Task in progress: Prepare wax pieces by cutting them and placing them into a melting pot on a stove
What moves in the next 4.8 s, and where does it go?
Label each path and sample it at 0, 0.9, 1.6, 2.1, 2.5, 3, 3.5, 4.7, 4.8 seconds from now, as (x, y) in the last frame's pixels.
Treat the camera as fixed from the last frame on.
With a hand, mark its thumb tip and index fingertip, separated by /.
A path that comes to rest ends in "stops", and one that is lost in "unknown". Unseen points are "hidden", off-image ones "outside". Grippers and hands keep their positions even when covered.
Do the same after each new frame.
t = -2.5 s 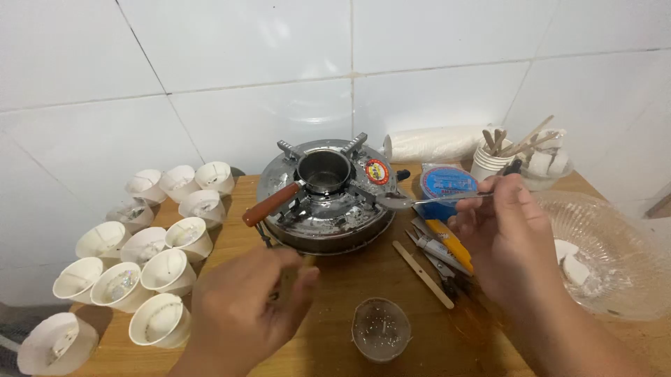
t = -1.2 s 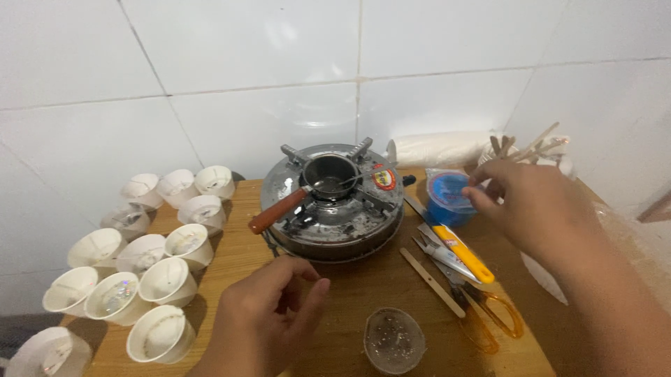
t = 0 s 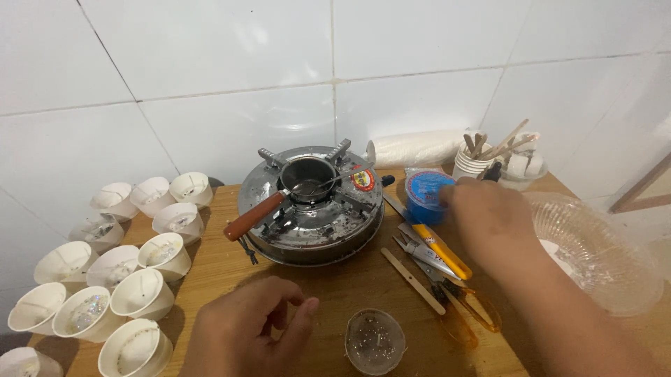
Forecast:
blue lidded plastic tub: (428, 195) (441, 208) stops
round metal portable stove: (311, 210) (311, 210) (311, 210) (310, 210) (300, 212) (286, 215) stops
left hand: (310, 303)/(301, 305) (312, 303)/(302, 307) (319, 311)/(305, 322) (318, 317)/(294, 322) (318, 317)/(292, 325) (316, 316)/(298, 321) (323, 316)/(302, 320) (322, 309)/(302, 310) (322, 310)/(301, 310)
right hand: (471, 215)/(448, 208) (478, 224)/(478, 228) (452, 233)/(455, 216) (371, 222)/(364, 220) (367, 246)/(351, 218) (379, 259)/(365, 245) (367, 162)/(368, 166) (371, 183)/(372, 187) (371, 188)/(372, 189)

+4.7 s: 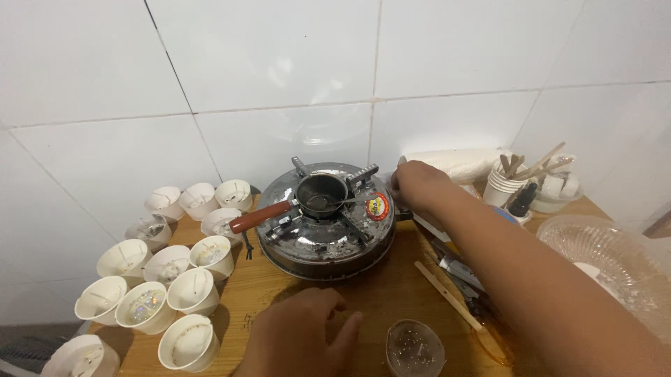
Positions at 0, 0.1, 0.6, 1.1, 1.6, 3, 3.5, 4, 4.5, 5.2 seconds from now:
small clear bag of dried flowers: (391, 186) (391, 186) (397, 184) (455, 201) (426, 265) (405, 273) (401, 270) (412, 278) stops
left hand: (360, 317)/(339, 318) (360, 319)/(339, 317) (360, 318)/(342, 316) (362, 319)/(355, 303) (389, 294)/(382, 263) (390, 300)/(388, 310) (397, 305)/(391, 265) (397, 310)/(386, 263) (393, 310)/(394, 272) (395, 306)/(386, 265)
right hand: (404, 197)/(404, 202) (402, 202)/(404, 203) (407, 182)/(405, 177) (482, 206)/(472, 194) (435, 264)/(447, 253) (435, 279)/(436, 271) (424, 279)/(423, 273) (425, 303)/(420, 293) (423, 302)/(428, 299) (422, 305)/(420, 299)

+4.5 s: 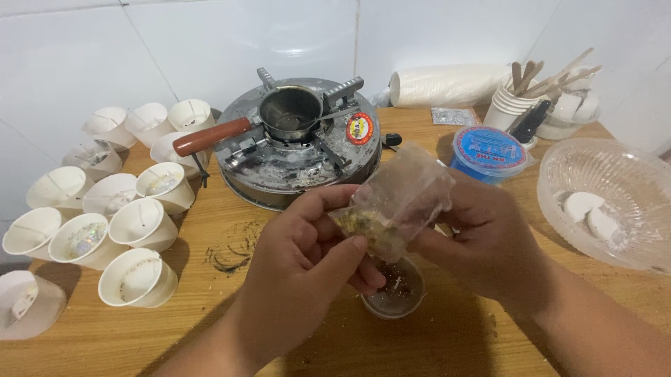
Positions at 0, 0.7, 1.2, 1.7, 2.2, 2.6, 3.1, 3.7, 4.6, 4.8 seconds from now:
small clear bag of dried flowers: (391, 204) (392, 200) (389, 214) (401, 223) (389, 218) (421, 166) (443, 157) (443, 151) (425, 157) (425, 157)
left hand: (365, 239)/(370, 197) (367, 234)/(360, 189) (375, 242)/(359, 199) (381, 251)/(358, 193) (373, 250)/(346, 196) (352, 226)/(338, 186) (349, 221)/(349, 208) (355, 225)/(359, 221) (388, 265)/(393, 255) (393, 265)/(392, 262)
right hand: (402, 231)/(409, 228) (399, 233)/(398, 226) (390, 245)/(383, 218) (391, 265)/(397, 238) (413, 231)/(411, 214) (442, 179)/(440, 174) (443, 169)/(462, 160) (466, 155)/(476, 156) (401, 244)/(409, 252) (396, 249)/(402, 256)

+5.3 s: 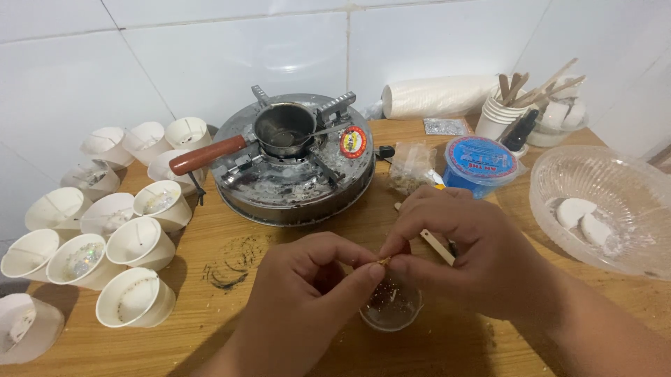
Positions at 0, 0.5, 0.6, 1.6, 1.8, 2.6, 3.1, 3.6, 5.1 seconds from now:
left hand: (381, 268)/(382, 272) (383, 276)/(386, 276) (383, 274)/(386, 273) (373, 264)/(374, 269) (373, 264)/(376, 266) (376, 270)/(379, 270) (378, 275)/(385, 282) (368, 265)/(374, 272) (375, 268)/(380, 269)
right hand: (384, 263)/(391, 261) (387, 264)/(394, 266) (390, 262)/(394, 265) (396, 278)/(401, 280) (396, 280)/(391, 281) (401, 270)/(409, 276) (392, 273)/(391, 268) (390, 269)/(382, 274) (388, 265)/(394, 263)

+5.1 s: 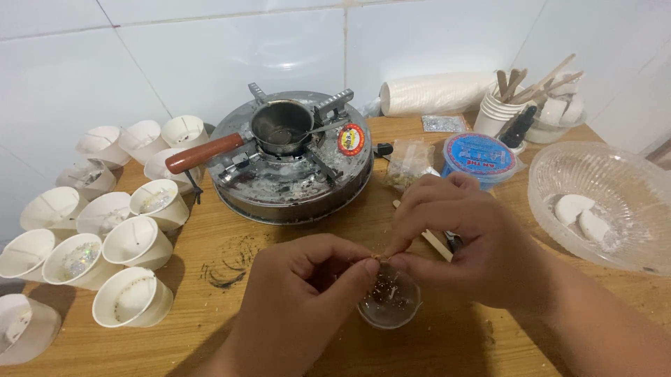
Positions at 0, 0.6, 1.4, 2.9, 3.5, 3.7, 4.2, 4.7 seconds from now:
small dried flower piece: (379, 257) (367, 246) (369, 250) (385, 278) (390, 300) (391, 298) (395, 302) (383, 282)
left hand: (373, 265)/(379, 266) (364, 255)/(368, 263) (367, 260)/(372, 261) (377, 285)/(383, 284) (380, 308)/(383, 304) (382, 305)/(387, 302) (389, 312)/(389, 308) (375, 288)/(382, 289)
right hand: (386, 262)/(392, 260) (388, 284)/(390, 291) (388, 299)/(404, 295) (396, 253)/(403, 257) (398, 246)/(402, 251) (394, 252)/(403, 251) stops

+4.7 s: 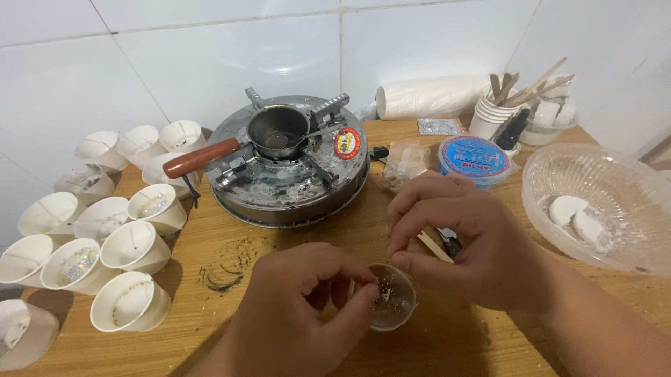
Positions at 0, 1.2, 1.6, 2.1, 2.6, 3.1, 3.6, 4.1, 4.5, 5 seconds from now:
small dried flower piece: (376, 283) (367, 269) (367, 274) (373, 264) (373, 268) (376, 269) (374, 261) (371, 268) stops
left hand: (369, 289)/(376, 289) (362, 275)/(366, 275) (360, 282)/(365, 279) (364, 273)/(373, 263) (365, 275)/(371, 278) (366, 274)/(372, 276) (365, 268)/(366, 258) (365, 269)/(370, 264) (366, 274)/(373, 267) (365, 274)/(365, 274)
right hand: (389, 253)/(396, 256) (379, 253)/(387, 253) (379, 252)/(388, 251) (377, 259)/(385, 255) (376, 268)/(382, 268) (378, 274)/(383, 270) (382, 265)/(388, 266) (375, 269)/(383, 272) (379, 273)/(383, 271) (382, 269)/(385, 268)

